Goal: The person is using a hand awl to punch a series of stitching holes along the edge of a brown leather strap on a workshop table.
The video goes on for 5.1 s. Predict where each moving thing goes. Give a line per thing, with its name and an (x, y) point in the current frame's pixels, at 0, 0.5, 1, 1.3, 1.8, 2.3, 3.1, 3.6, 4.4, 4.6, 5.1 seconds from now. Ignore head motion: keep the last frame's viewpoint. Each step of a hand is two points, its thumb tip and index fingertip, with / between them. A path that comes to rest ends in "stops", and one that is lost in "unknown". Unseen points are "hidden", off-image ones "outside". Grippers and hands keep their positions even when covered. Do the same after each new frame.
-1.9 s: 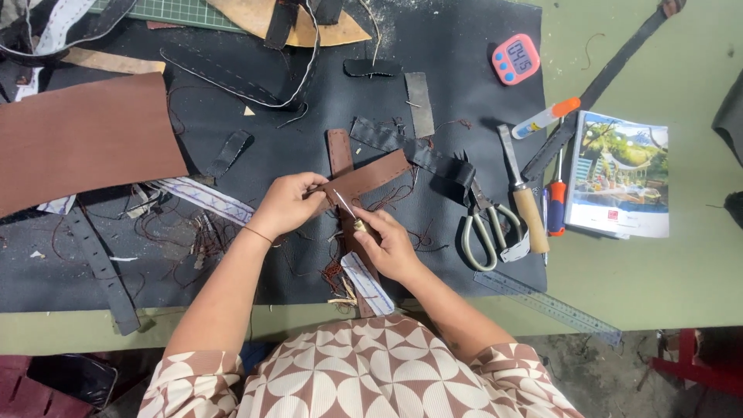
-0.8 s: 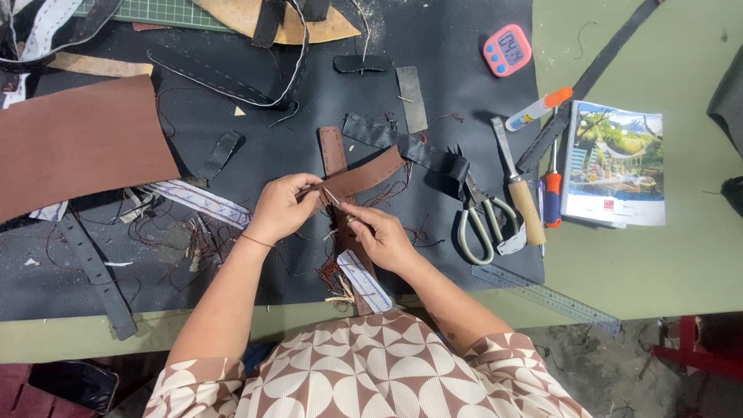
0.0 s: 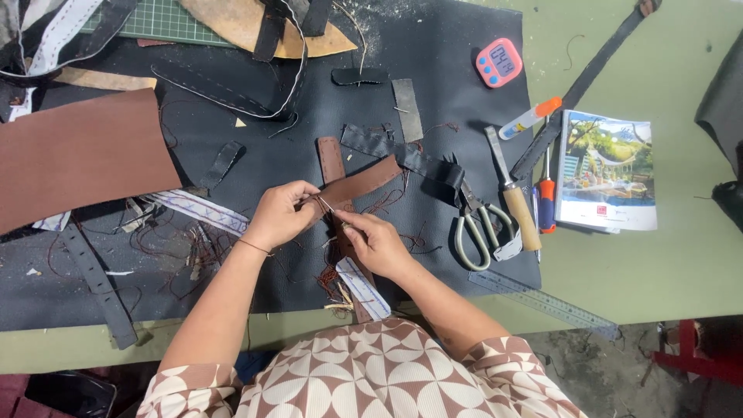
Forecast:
brown leather strap with stitching holes: (332, 196) (332, 193) (325, 194) (324, 189) (324, 190) (324, 190) (316, 195) (329, 196) (334, 182) stops
left hand: (312, 204)/(322, 194) (311, 204)/(320, 193) (313, 203)/(319, 191) (311, 201)/(318, 189) (311, 203)/(317, 190) (309, 201)/(316, 190) (302, 190)/(312, 187) (322, 187)/(319, 199) stops
right hand: (347, 227)/(335, 211) (349, 224)/(335, 212) (348, 220)/(333, 210) (340, 225)/(331, 210) (340, 225)/(330, 210) (342, 221)/(332, 209) (345, 235)/(342, 212) (351, 225)/(342, 206) (344, 220)/(331, 201) stops

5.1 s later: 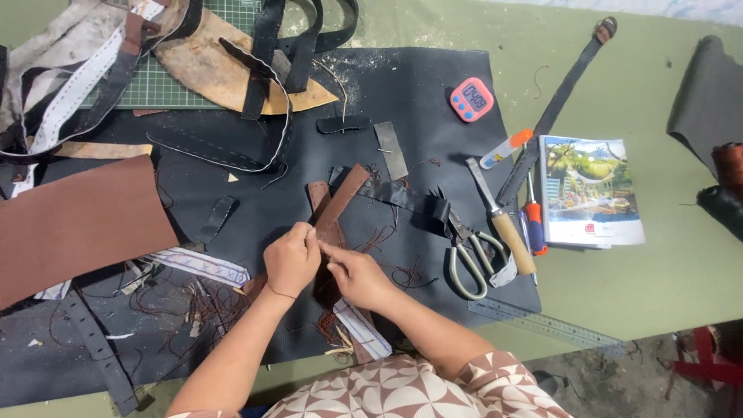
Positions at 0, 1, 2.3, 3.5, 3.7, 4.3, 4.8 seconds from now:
wooden-handled awl: (331, 260) (337, 254) (333, 264) (342, 272) (341, 273) (333, 268) (329, 266)
left hand: (310, 231)/(310, 238) (296, 231)/(301, 234) (308, 237)/(308, 223) (318, 243)/(316, 238) stops
right hand: (328, 263)/(318, 244) (341, 257)/(332, 243) (336, 276)/(329, 250) (345, 285)/(343, 259) (343, 285)/(341, 260) (334, 274)/(326, 253) (328, 273)/(322, 249)

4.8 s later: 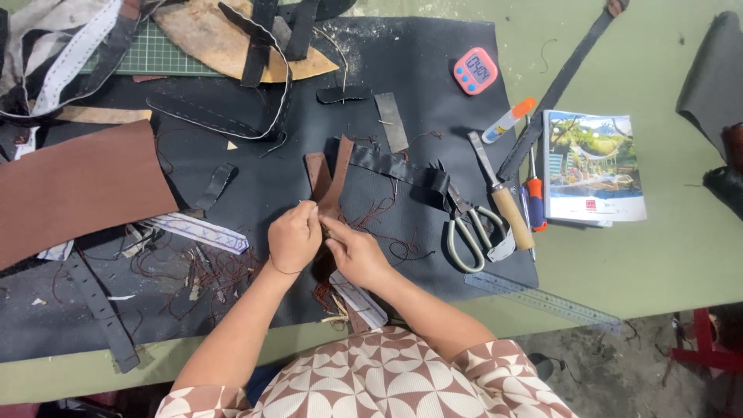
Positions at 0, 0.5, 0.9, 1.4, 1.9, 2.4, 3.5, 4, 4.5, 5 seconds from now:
brown leather strap with stitching holes: (326, 207) (329, 211) (332, 211) (335, 216) (338, 219) (336, 214) (338, 215) (305, 205) (329, 234) (349, 260)
wooden-handled awl: (327, 233) (336, 233) (341, 234) (345, 238) (346, 239) (341, 238) (357, 262) (381, 243) (385, 219) (376, 243)
left hand: (313, 210)/(315, 213) (312, 216)/(314, 202) (318, 219)/(313, 216) (319, 216)/(321, 218) (320, 218)/(322, 218) (328, 217)/(321, 208) (326, 212)/(326, 220) (295, 205)/(301, 205) (309, 240)/(324, 236) (328, 254)/(345, 251)
right hand: (326, 240)/(320, 216) (339, 241)/(330, 223) (342, 243)/(337, 227) (345, 246)/(344, 232) (347, 244)/(334, 225) (341, 244)/(332, 218) (346, 250)/(334, 227) (374, 250)/(369, 224) (364, 229)/(365, 195) (353, 272)/(346, 224)

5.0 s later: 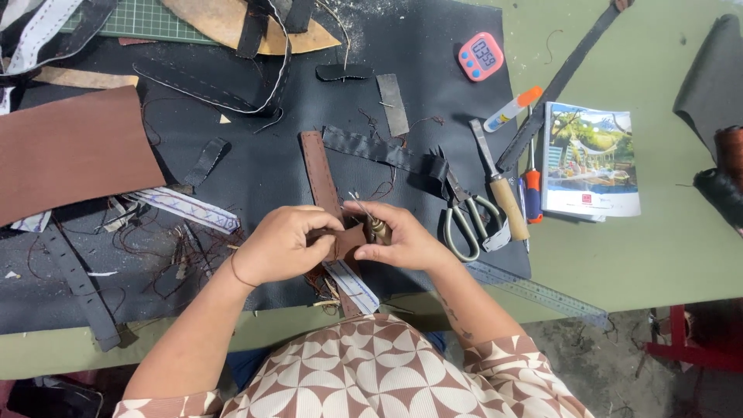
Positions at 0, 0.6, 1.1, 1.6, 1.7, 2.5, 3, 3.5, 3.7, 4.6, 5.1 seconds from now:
brown leather strap with stitching holes: (347, 242) (370, 195) (352, 208) (323, 192) (322, 195) (323, 197) (323, 197) (331, 197) (330, 198) (339, 193) (335, 197)
wooden-handled awl: (375, 225) (398, 223) (379, 241) (358, 227) (353, 235) (349, 233) (351, 232) (352, 229) (355, 226) (354, 227) (348, 228)
left hand: (326, 234)/(343, 232) (349, 220)/(352, 200) (365, 231)/(350, 211) (316, 214)/(311, 204) (313, 215)/(308, 206) (317, 219)/(318, 202) (324, 214)/(323, 198) (317, 202)/(317, 196) (315, 201)/(317, 196) (325, 195)/(326, 191) (331, 197)/(331, 187)
right hand: (350, 254)/(345, 204) (373, 218)/(379, 206) (361, 229)/(357, 225) (351, 238)/(354, 211) (348, 242)/(349, 216) (345, 243)/(344, 219) (348, 242)/(346, 218) (348, 240)/(355, 221) (353, 233)/(354, 219) (354, 235)/(351, 210) (346, 237)/(344, 214)

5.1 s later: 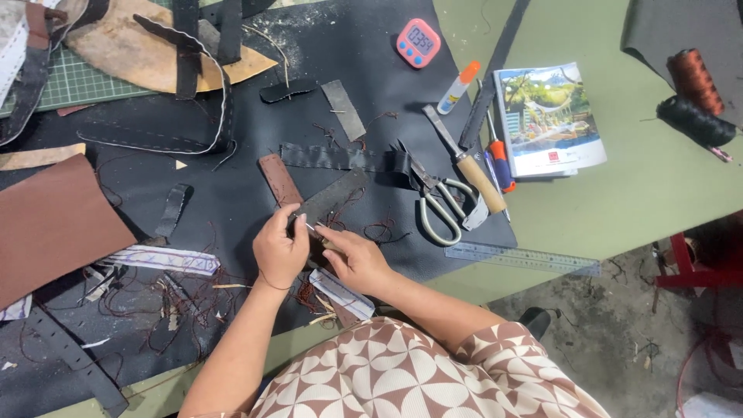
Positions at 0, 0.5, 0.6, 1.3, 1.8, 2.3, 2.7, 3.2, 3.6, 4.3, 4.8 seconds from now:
brown leather strap with stitching holes: (305, 215) (302, 212) (303, 211) (311, 212) (305, 212) (298, 197) (303, 212) (305, 207) (325, 191) (317, 199) (310, 207)
wooden-handled awl: (325, 242) (322, 245) (323, 246) (318, 240) (314, 236) (321, 218) (339, 226) (339, 224) (338, 225) stops
left hand: (302, 215)/(299, 206) (308, 214)/(300, 204) (308, 215)/(301, 204) (299, 213)/(300, 213) (294, 212)/(296, 213) (289, 216)/(277, 196) (259, 264)/(263, 247) (254, 241)/(261, 232) (308, 204)/(320, 194) (168, 268)/(176, 260) (126, 294)/(126, 283)
right hand: (325, 251)/(318, 229) (325, 253)/(316, 228) (325, 254)/(316, 230) (322, 249)/(312, 227) (315, 237)/(303, 221) (321, 226)/(312, 204) (340, 234)/(334, 214) (343, 227)/(334, 214) (341, 232)/(333, 215) (338, 235)/(330, 217) (336, 238)/(329, 219)

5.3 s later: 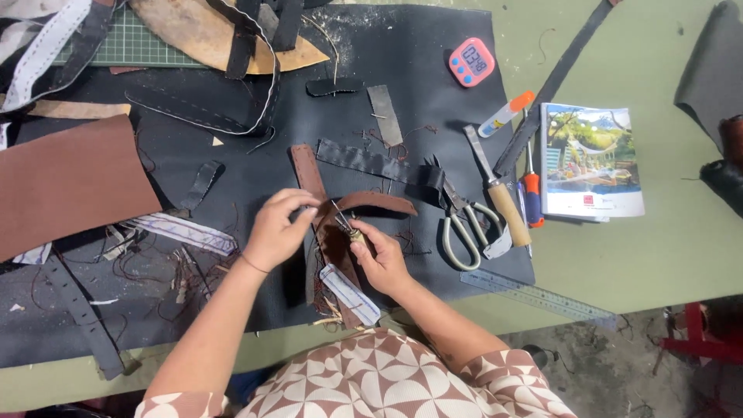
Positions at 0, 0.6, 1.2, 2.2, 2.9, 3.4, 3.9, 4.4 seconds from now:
left hand: (313, 210)/(318, 203) (323, 202)/(328, 204) (267, 204)/(271, 201) (257, 320)/(252, 309) (229, 293)/(230, 298) (318, 205)/(326, 192) (341, 208)/(349, 206) (333, 201)/(341, 201)

